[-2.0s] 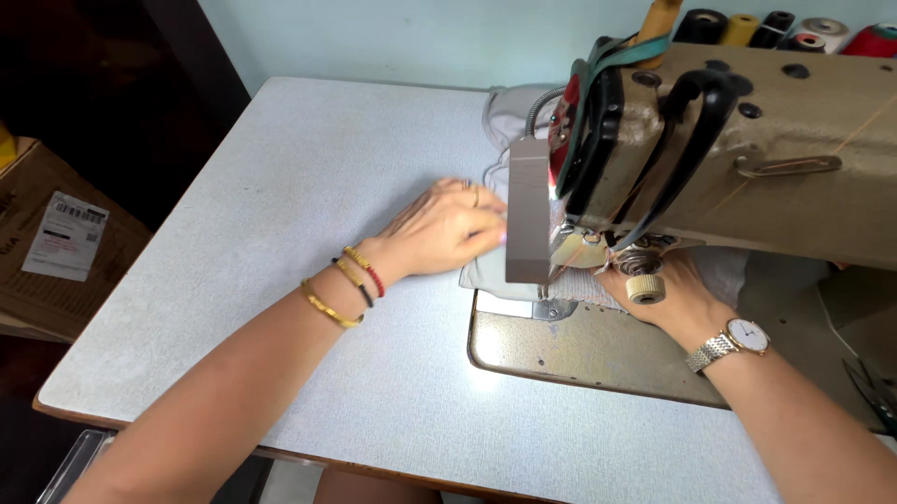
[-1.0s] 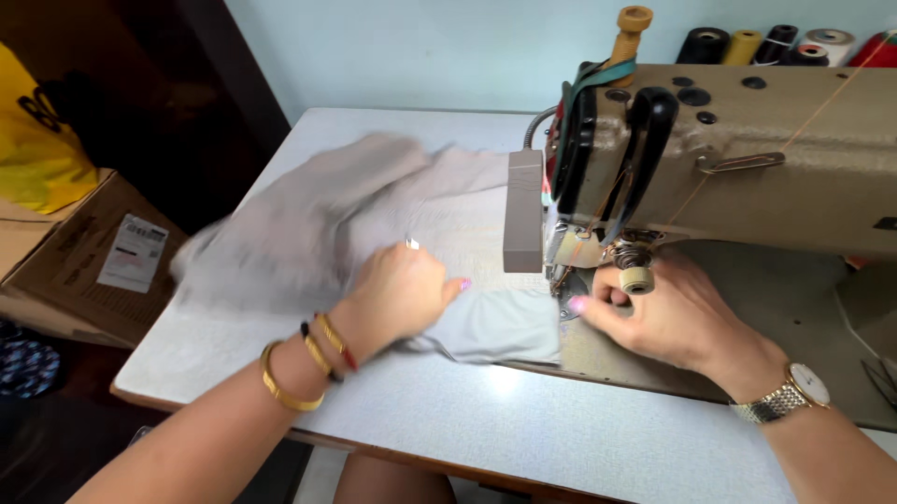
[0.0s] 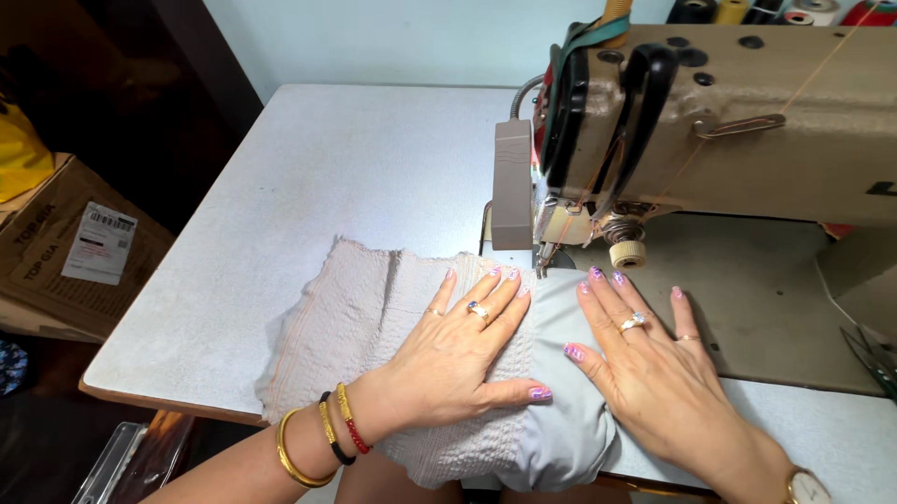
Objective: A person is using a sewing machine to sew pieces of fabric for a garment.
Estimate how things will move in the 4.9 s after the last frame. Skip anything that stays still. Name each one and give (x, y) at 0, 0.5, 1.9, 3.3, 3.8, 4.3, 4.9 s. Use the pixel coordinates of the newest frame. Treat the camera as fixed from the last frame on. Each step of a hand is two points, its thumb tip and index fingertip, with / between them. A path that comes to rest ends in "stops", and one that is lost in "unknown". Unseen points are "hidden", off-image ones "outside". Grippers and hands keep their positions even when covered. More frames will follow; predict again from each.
light grey smocked fabric piece: (435, 371) (441, 367) (457, 343) (439, 343) (444, 325) (442, 311) (441, 303)
left hand: (541, 396)/(526, 294) (544, 377)/(525, 279) (561, 278)/(541, 210) (549, 323)/(530, 243) (551, 288)/(547, 216) (554, 343)/(530, 270) (555, 322)/(528, 266)
right hand: (574, 359)/(581, 290) (582, 345)/(581, 278) (567, 224)/(582, 236) (594, 308)/(580, 258) (591, 268)/(579, 253) (598, 310)/(570, 300) (604, 290)/(569, 279)

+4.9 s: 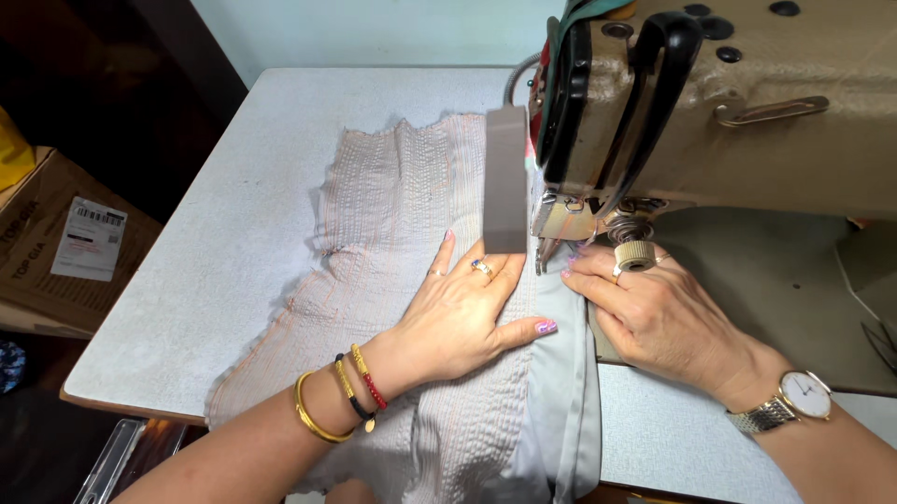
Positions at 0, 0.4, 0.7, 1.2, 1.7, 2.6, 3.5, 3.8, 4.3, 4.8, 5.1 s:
light grey smocked fabric piece: (428, 308) (428, 294) (430, 287) (429, 283) (428, 274) (435, 251) (428, 243) (432, 233) (436, 217) (442, 207) (440, 200)
left hand: (550, 328)/(521, 266) (549, 301)/(532, 240) (553, 282)/(549, 210) (550, 367)/(524, 281) (552, 351)/(522, 265) (553, 294)/(538, 223) (525, 351)/(521, 285) (525, 330)/(523, 271) (525, 297)/(527, 252) (525, 272)/(531, 248) (523, 259)/(538, 220)
right hand: (603, 292)/(565, 281) (605, 280)/(565, 253) (607, 277)/(561, 244) (609, 318)/(580, 324) (612, 300)/(575, 299) (635, 284)/(581, 247) (566, 354)/(572, 286) (571, 337)/(574, 273) (575, 309)/(577, 250) (575, 281)/(575, 245) (566, 261)/(579, 248)

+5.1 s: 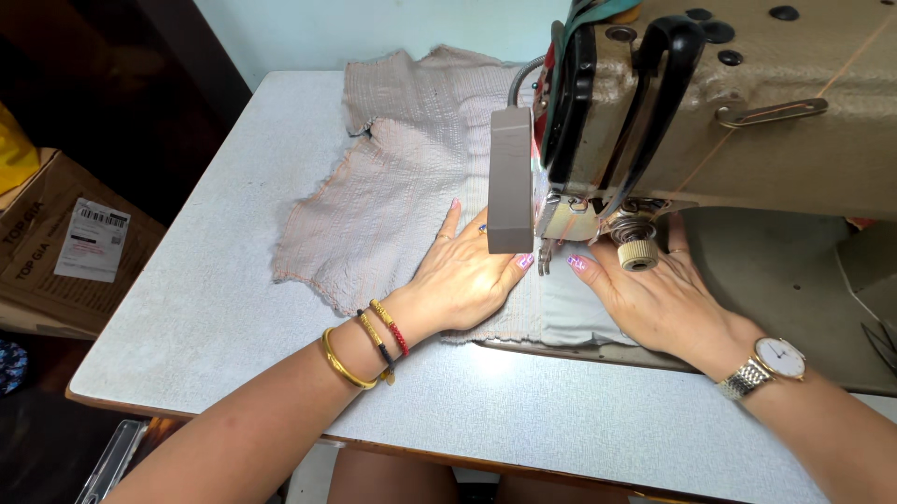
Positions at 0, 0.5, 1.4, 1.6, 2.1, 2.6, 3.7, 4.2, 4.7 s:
light grey smocked fabric piece: (446, 199) (446, 181) (445, 153) (443, 156) (363, 227) (352, 352) (592, 418) (602, 412) (608, 406)
left hand: (528, 256)/(542, 218) (529, 227)/(540, 200) (529, 203)/(532, 171) (491, 177)/(476, 138) (452, 262)/(379, 220) (492, 410)/(428, 438) (552, 362)/(529, 278) (559, 355)/(525, 270) (551, 335)/(523, 253)
right hand: (570, 259)/(583, 247) (560, 229)/(591, 251) (550, 196)/(579, 189) (561, 207)/(589, 192) (567, 248)/(594, 206) (564, 357)/(602, 279) (612, 393)/(585, 316) (627, 367)/(585, 299) (625, 348)/(588, 281)

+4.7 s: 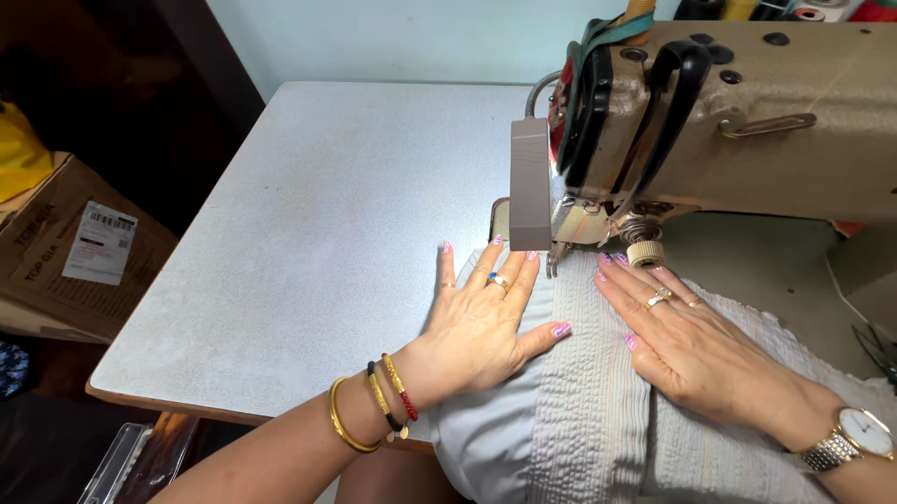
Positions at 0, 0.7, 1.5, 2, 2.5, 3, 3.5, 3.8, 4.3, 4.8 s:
light grey smocked fabric piece: (617, 399) (628, 376) (659, 360) (663, 359) (664, 347) (666, 333) (669, 334) (659, 327) (656, 322) (655, 314)
left hand: (562, 332)/(534, 256) (567, 294)/(544, 227) (560, 349)/(539, 268) (572, 360)/(534, 257) (573, 328)/(535, 250) (566, 295)/(546, 192) (555, 287)/(521, 193) (540, 337)/(534, 287) (524, 317)/(530, 274) (524, 285)/(536, 249)
right hand: (631, 346)/(596, 282) (628, 298)/(598, 247) (582, 336)/(588, 280) (615, 319)/(605, 264) (616, 287)/(601, 248) (618, 265)/(626, 268) (613, 256)/(624, 266) (584, 334)/(582, 282) (580, 322)/(583, 265) (576, 298)/(581, 246)

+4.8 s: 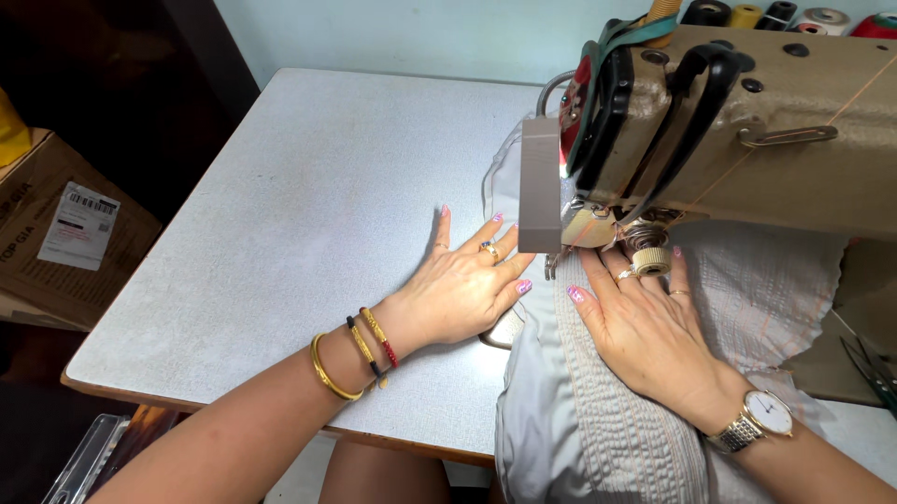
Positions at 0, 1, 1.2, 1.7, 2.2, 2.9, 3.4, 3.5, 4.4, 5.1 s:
light grey smocked fabric piece: (656, 319) (644, 308) (636, 310) (639, 313) (638, 310) (630, 303) (629, 294) (629, 290) (621, 286) (618, 266)
left hand: (526, 285)/(538, 249) (517, 222)/(527, 190) (532, 274)/(536, 234) (541, 337)/(541, 267) (542, 335)/(536, 264) (530, 304)/(535, 248) (530, 266)/(541, 215) (532, 259)/(542, 210) (521, 323)/(530, 276) (516, 278)/(531, 247)
right hand: (576, 301)/(583, 249) (575, 251)/(588, 241) (569, 255)/(582, 241) (570, 337)/(579, 281) (571, 336)/(578, 280) (571, 306)/(578, 255) (565, 272)/(575, 250) (569, 267)/(578, 252) (584, 316)/(591, 265) (578, 283)/(589, 247)

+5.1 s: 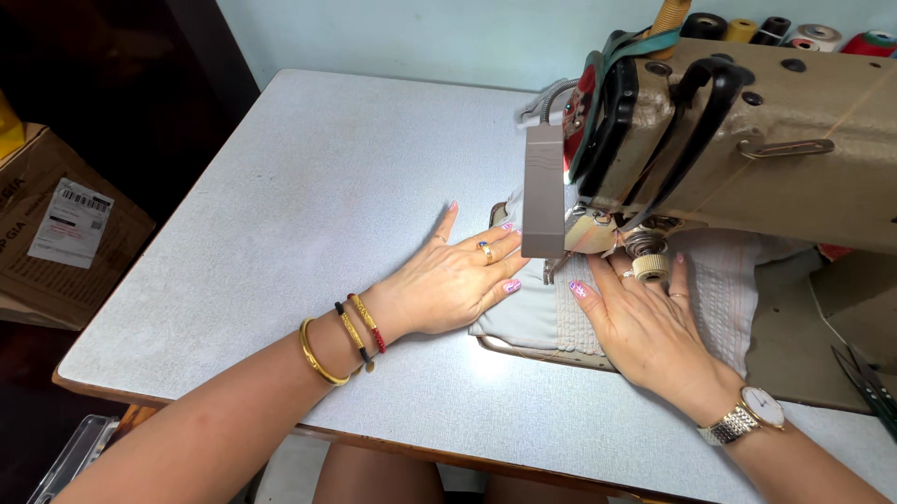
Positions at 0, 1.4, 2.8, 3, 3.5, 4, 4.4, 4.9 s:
light grey smocked fabric piece: (617, 273) (574, 243) (309, 312) (384, 365) (433, 373) (436, 375) (444, 365) (453, 360)
left hand: (516, 284)/(531, 253) (515, 229)/(529, 203) (472, 340)/(434, 367) (514, 401)/(452, 366) (547, 403)/(565, 317) (552, 400)/(554, 290) (555, 378)/(543, 269) (558, 345)/(556, 245)
right hand: (577, 289)/(588, 254) (574, 229)/(580, 209) (568, 330)/(603, 302) (606, 319)/(628, 286) (581, 363)/(587, 308) (582, 360)/(588, 305) (590, 340)/(590, 289) (590, 317)/(591, 266)

